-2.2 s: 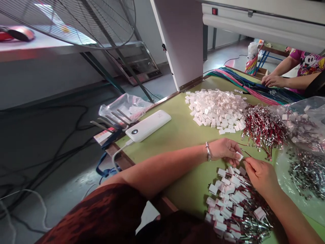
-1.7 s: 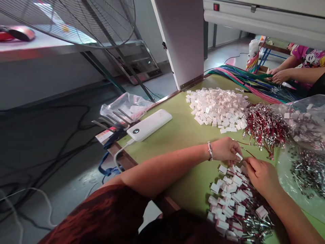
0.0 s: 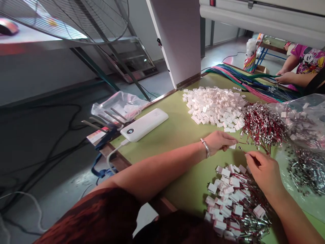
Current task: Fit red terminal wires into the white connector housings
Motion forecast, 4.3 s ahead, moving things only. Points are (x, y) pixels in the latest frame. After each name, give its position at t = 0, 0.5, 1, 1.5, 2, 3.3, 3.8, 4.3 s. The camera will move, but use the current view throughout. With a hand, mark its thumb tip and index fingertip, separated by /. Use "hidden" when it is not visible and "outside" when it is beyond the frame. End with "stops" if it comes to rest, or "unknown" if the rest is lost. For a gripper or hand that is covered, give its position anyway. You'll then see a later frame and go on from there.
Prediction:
white connector housing: (233, 146) (235, 148) (239, 158) hidden hidden hidden hidden hidden
white connector housing: hidden hidden hidden hidden (226, 132) (237, 149) hidden hidden
red terminal wire: (242, 143) (242, 143) (242, 143) (242, 143) (231, 146) (244, 153) hidden hidden
left hand: (237, 143)/(238, 143) (240, 145)/(239, 145) (247, 161)/(240, 157) (227, 131)/(225, 131) (226, 135)/(227, 131) (243, 153)/(239, 150) (245, 161)/(247, 162) (252, 188)/(251, 191)
right hand: (248, 155)/(245, 157) (246, 158)/(243, 163) (246, 158)/(244, 163) (246, 160)/(243, 163) (240, 147)/(239, 150) (237, 154)/(241, 164) (272, 149)/(275, 155) (267, 154)/(272, 161)

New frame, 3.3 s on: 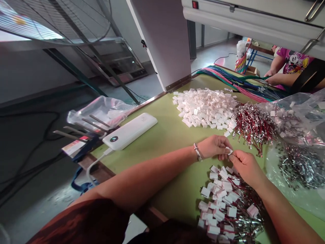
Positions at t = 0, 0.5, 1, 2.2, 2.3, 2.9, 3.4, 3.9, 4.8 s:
red terminal wire: hidden hidden (256, 152) (240, 154) (242, 155) (244, 146) (247, 146) (250, 149) (246, 152)
small metal sleeve: hidden hidden hidden hidden hidden hidden hidden (262, 150) (254, 151)
left hand: (235, 154)/(231, 151) (237, 162)/(240, 163) (244, 189)/(244, 192) (237, 162)/(239, 159) (238, 163)/(242, 159) (238, 150)/(247, 147) (249, 146)/(248, 153) (249, 150)/(247, 158) (244, 149)/(244, 153)
right hand: (229, 156)/(234, 165) (264, 147)/(267, 153) (259, 153)/(264, 160) (238, 157)/(241, 162) (237, 159)/(238, 162) (265, 144)/(260, 146) (278, 157)/(280, 162) (258, 154)/(254, 153) (249, 155)/(246, 158)

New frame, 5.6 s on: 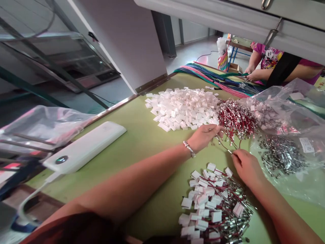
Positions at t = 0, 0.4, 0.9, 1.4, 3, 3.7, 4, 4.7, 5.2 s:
clear bag of metal sleeves: (282, 155) (282, 155) (282, 155) (282, 155) (278, 156) (271, 155) (272, 154) (279, 153) (279, 153)
red terminal wire: hidden hidden (225, 143) (232, 148) (229, 160) stops
left hand: (223, 130)/(224, 139) (213, 117)/(218, 122) (227, 144)/(227, 149) (230, 150)/(231, 155) (226, 157)/(229, 158) (226, 152)/(232, 154) (228, 149)/(234, 148) (227, 146)/(224, 143) (230, 147)/(229, 151)
right hand: (234, 154)/(232, 158) (237, 154)/(236, 156) (263, 153)/(265, 156) (238, 151)/(236, 153) (283, 143)/(283, 149) (277, 144)/(278, 147) (279, 144)/(278, 143) (262, 158)/(261, 157) (255, 150)/(252, 148)

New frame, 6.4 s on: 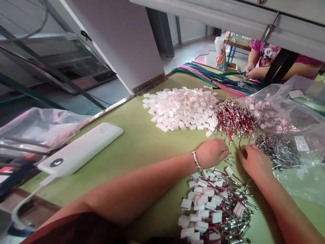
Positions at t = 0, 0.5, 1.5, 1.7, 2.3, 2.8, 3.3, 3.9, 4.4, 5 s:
red terminal wire: (240, 144) (242, 153) (234, 149) (234, 150) (234, 149) (232, 156) hidden hidden hidden hidden
red terminal wire: hidden hidden hidden hidden hidden hidden (235, 144) (239, 152) (227, 141) (232, 149)
left hand: (231, 152)/(225, 157) (232, 158)/(242, 153) (232, 150)/(230, 156) (231, 150)/(231, 157) (232, 151)/(230, 158) (228, 156)/(227, 160) (232, 154)/(223, 158) (231, 153)/(241, 146) (225, 141)/(226, 147) (231, 150)/(229, 156)
right hand: (240, 151)/(244, 154) (236, 155)/(237, 164) (248, 151)/(249, 154) (241, 152)/(239, 151) (241, 153)/(239, 152) (236, 158)/(236, 162) (239, 148)/(238, 146) (241, 153)/(235, 156) (263, 151)/(263, 151) (239, 155)/(232, 152)

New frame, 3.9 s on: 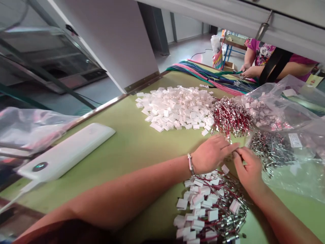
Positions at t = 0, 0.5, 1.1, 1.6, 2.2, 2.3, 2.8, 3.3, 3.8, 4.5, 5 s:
red terminal wire: (235, 150) (223, 140) (228, 148) (227, 156) hidden hidden hidden hidden hidden hidden hidden
red terminal wire: hidden hidden hidden hidden (233, 131) (236, 133) (230, 142) (225, 142) (228, 148) (227, 158) hidden
left hand: (227, 152)/(237, 145) (222, 140)/(222, 145) (227, 149)/(225, 155) (223, 156)/(222, 157) (225, 144)/(219, 149) (224, 142)/(221, 146) (220, 149)/(231, 141) (224, 144)/(223, 149) (227, 151)/(229, 154) (229, 160)/(226, 164) (226, 141)/(230, 137)
right hand: (237, 152)/(231, 155) (259, 149)/(259, 149) (235, 153)/(228, 151) (232, 156)/(229, 160) (234, 132)/(235, 137) (237, 132)/(239, 137) (233, 141)/(226, 148) (254, 146)/(254, 147) (236, 152)/(231, 151) (230, 162)/(232, 171) (235, 152)/(232, 152)

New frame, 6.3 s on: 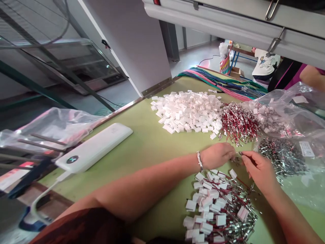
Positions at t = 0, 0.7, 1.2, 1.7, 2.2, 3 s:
red terminal wire: (237, 153) (237, 155) (237, 157) (238, 161) hidden hidden
left hand: (233, 151)/(233, 160) (235, 154)/(234, 161) (234, 156)/(233, 161) (233, 158)/(234, 159) (229, 141)/(228, 145) (222, 135)/(221, 135)
right hand: (243, 156)/(240, 155) (243, 159)/(237, 158) (243, 162)/(239, 163) (243, 163)/(243, 170) (238, 150)/(232, 147) (243, 149)/(240, 151)

